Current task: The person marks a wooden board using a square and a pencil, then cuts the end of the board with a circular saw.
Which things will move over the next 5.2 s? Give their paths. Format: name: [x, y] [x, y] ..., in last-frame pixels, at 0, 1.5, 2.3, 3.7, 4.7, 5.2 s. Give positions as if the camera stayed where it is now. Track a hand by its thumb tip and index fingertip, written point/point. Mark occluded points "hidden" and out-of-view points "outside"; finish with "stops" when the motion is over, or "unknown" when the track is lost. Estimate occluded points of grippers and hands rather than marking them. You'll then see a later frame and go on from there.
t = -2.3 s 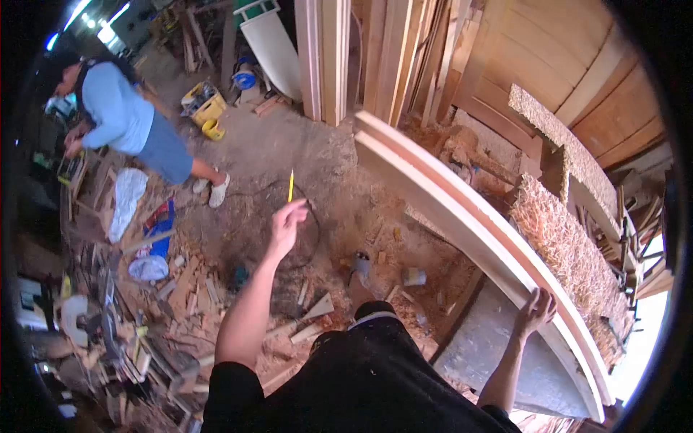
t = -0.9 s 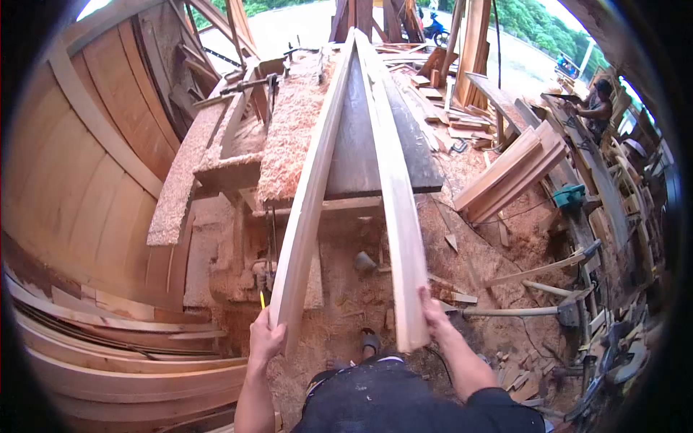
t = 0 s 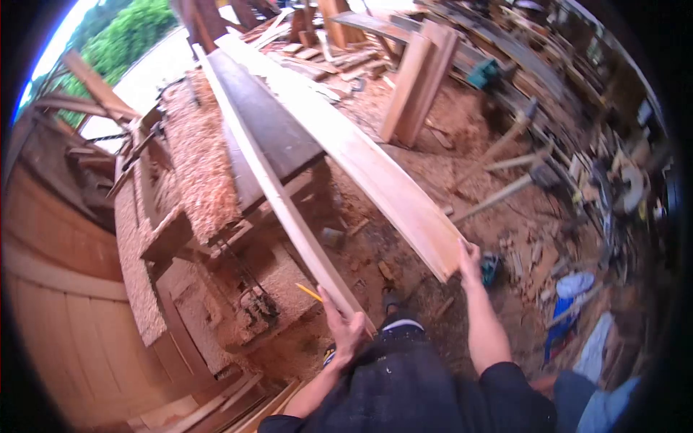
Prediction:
long wide pale wooden board: [352, 152] [408, 160] [408, 160] [405, 129] [420, 132] [410, 126]
long pale wooden board: [273, 189] [359, 65] stops
teal circular saw: [489, 268] [489, 268] [491, 257] [496, 294] [473, 219] [470, 215]
left hand: [356, 312]/[316, 284] [553, 235]/[547, 243] [509, 311]/[494, 310] [443, 190]/[442, 201] [464, 184]/[459, 176] [461, 181]/[453, 174]
right hand: [460, 239]/[467, 240] [488, 300]/[487, 305] [479, 265]/[480, 262] [504, 300]/[504, 302] [455, 225]/[468, 235] [461, 219]/[469, 225]

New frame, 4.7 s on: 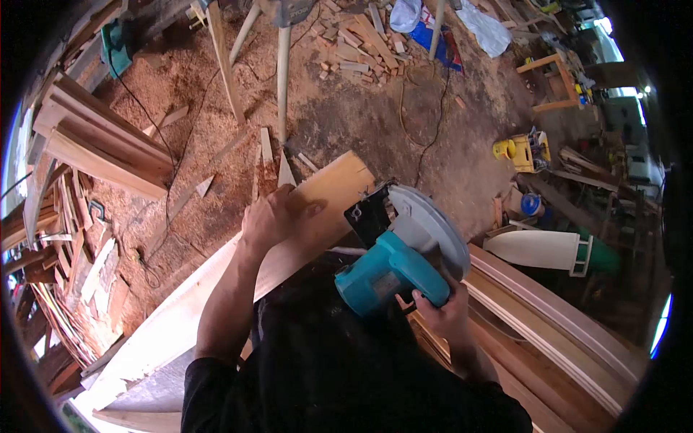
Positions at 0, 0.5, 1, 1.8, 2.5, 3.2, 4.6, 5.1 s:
long wide pale wooden board: [222, 276] [212, 289] [208, 295] [200, 303] [203, 309] [208, 312] [224, 307] [195, 340]
teal circular saw: [403, 254] [382, 259] [370, 269] [359, 271] [354, 270] [360, 266] [483, 195] [510, 193]
left hand: [314, 209]/[287, 198] [307, 211]/[281, 207] [303, 217]/[272, 215] [286, 202]/[271, 220] [289, 206]/[276, 226] [293, 215]/[282, 234] [287, 227]/[283, 235] [252, 311]/[230, 312]
right hand: [413, 296]/[424, 273] [412, 291]/[417, 275] [414, 288]/[419, 277] [410, 287]/[414, 283] [407, 285]/[410, 281] [400, 283]/[403, 277] [487, 222]/[489, 226] [478, 175]/[477, 174]

